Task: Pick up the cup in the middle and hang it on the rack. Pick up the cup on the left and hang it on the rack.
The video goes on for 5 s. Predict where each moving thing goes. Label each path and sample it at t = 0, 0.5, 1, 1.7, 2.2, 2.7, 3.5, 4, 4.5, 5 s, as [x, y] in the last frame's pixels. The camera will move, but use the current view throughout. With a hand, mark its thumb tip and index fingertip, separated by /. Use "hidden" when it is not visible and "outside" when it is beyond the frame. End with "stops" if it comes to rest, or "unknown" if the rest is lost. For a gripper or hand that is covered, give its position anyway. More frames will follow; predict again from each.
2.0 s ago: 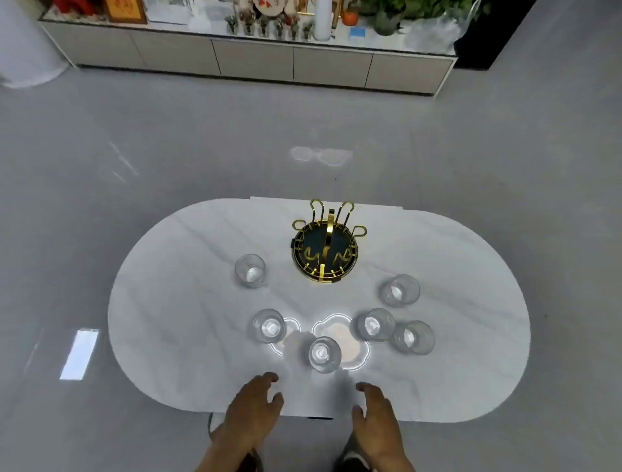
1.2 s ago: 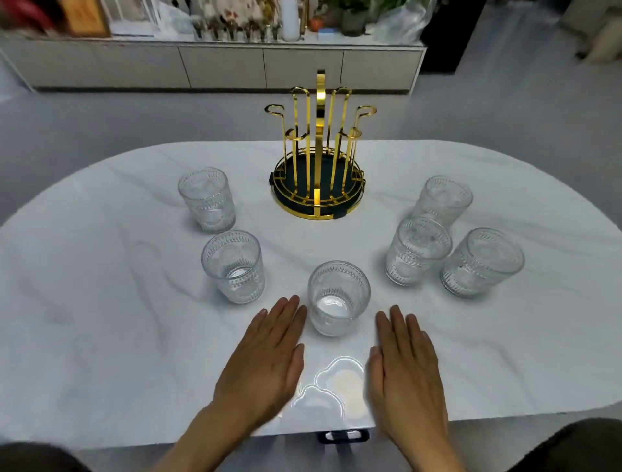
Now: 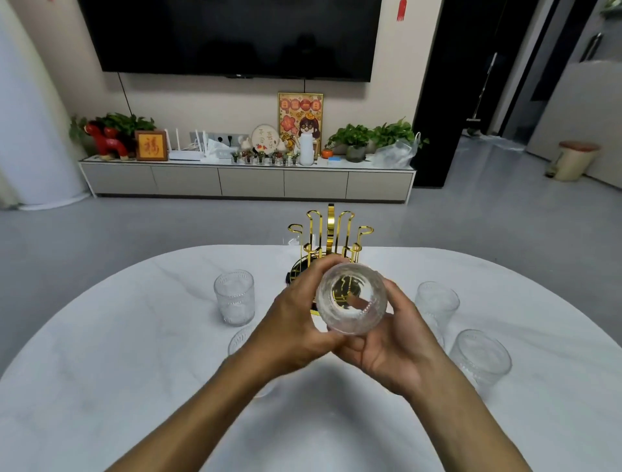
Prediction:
clear ribbed glass cup: [351, 298] [368, 233] [354, 266] stops
clear ribbed glass cup: [248, 355] [248, 355] [248, 355] [266, 352] [394, 212] [379, 219] [371, 237] stops
clear ribbed glass cup: [432, 331] [432, 331] [432, 331] [432, 331] [432, 331] [432, 331] [432, 331] [411, 352] [329, 313] [300, 240]
left hand: [355, 333]/[353, 265] [320, 234]/[330, 215] [318, 240]/[333, 206] [280, 374]/[281, 316] [343, 221]/[343, 200] [331, 212]/[331, 203] [343, 230]/[337, 208] [356, 331]/[349, 308] [317, 300]/[311, 295] [320, 244]/[296, 213]
right hand: [365, 277]/[335, 293] [355, 234]/[374, 209] [342, 268]/[358, 245] [311, 322]/[313, 332] [401, 196]/[408, 194] [370, 222]/[376, 201] [396, 258]/[401, 238] [406, 366]/[404, 309] [342, 325]/[352, 283] [342, 242]/[326, 214]

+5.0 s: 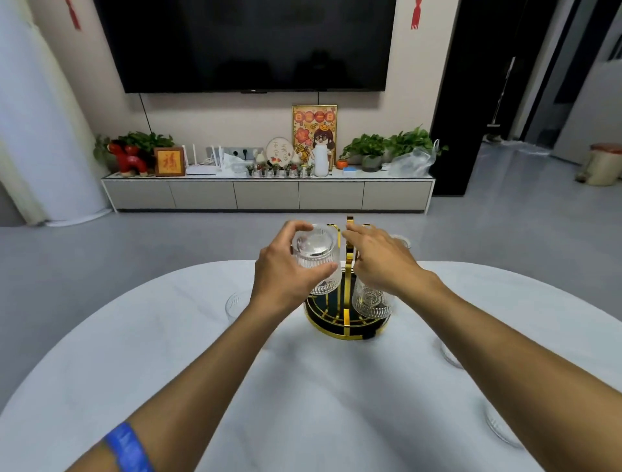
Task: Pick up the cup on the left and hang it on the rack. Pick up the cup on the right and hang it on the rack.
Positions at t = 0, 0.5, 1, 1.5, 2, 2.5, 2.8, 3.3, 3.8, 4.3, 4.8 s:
clear ribbed glass cup: [317, 259] [328, 286] stops
clear ribbed glass cup: [239, 308] [239, 308] [253, 318] [258, 315] [368, 282] [391, 173] [372, 205] [367, 238] [369, 233] stops
clear ribbed glass cup: [451, 353] [451, 353] [451, 353] [451, 353] [451, 353] [451, 353] [451, 353] [451, 353] [451, 353] [460, 313] [324, 229]
left hand: [339, 264]/[312, 230] [346, 287]/[327, 260] [271, 322]/[241, 282] [281, 336]/[246, 284] [361, 350]/[335, 222] [339, 228]/[358, 213] [334, 224]/[357, 216] [335, 227]/[358, 218] [411, 297]/[410, 250] [407, 312]/[395, 292] [313, 221]/[311, 223]
right hand: [363, 260]/[344, 229] [367, 261]/[344, 228] [351, 307]/[329, 273] [323, 315]/[321, 321] [400, 261]/[379, 272] [392, 159]/[404, 154] [363, 196]/[374, 184] [359, 236]/[365, 221] [438, 274]/[442, 267] [449, 313]/[461, 283] [380, 235]/[368, 226]

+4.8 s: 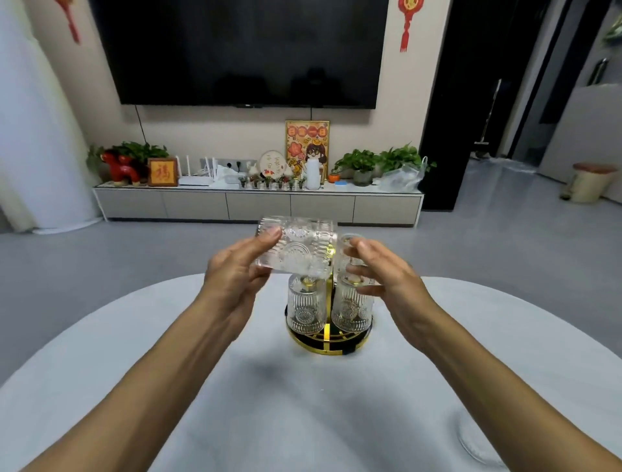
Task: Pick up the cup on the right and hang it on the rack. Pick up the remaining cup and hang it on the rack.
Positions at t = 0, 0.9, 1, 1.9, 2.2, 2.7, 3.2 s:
clear ribbed glass cup: [296, 246] [312, 242] [312, 249] stops
clear ribbed glass cup: [480, 438] [480, 438] [480, 438] [480, 438] [494, 423] [344, 305] [279, 221]
left hand: [285, 239]/[286, 240] [322, 243]/[310, 219] [322, 250]/[311, 224] [362, 319]/[363, 272] [392, 369]/[390, 321] [315, 286]/[324, 288] [279, 209]/[267, 195]
right hand: [351, 252]/[343, 243] [336, 266]/[324, 242] [337, 266]/[325, 242] [454, 380]/[463, 340] [472, 430]/[493, 382] [349, 313]/[368, 278] [330, 242]/[327, 235]

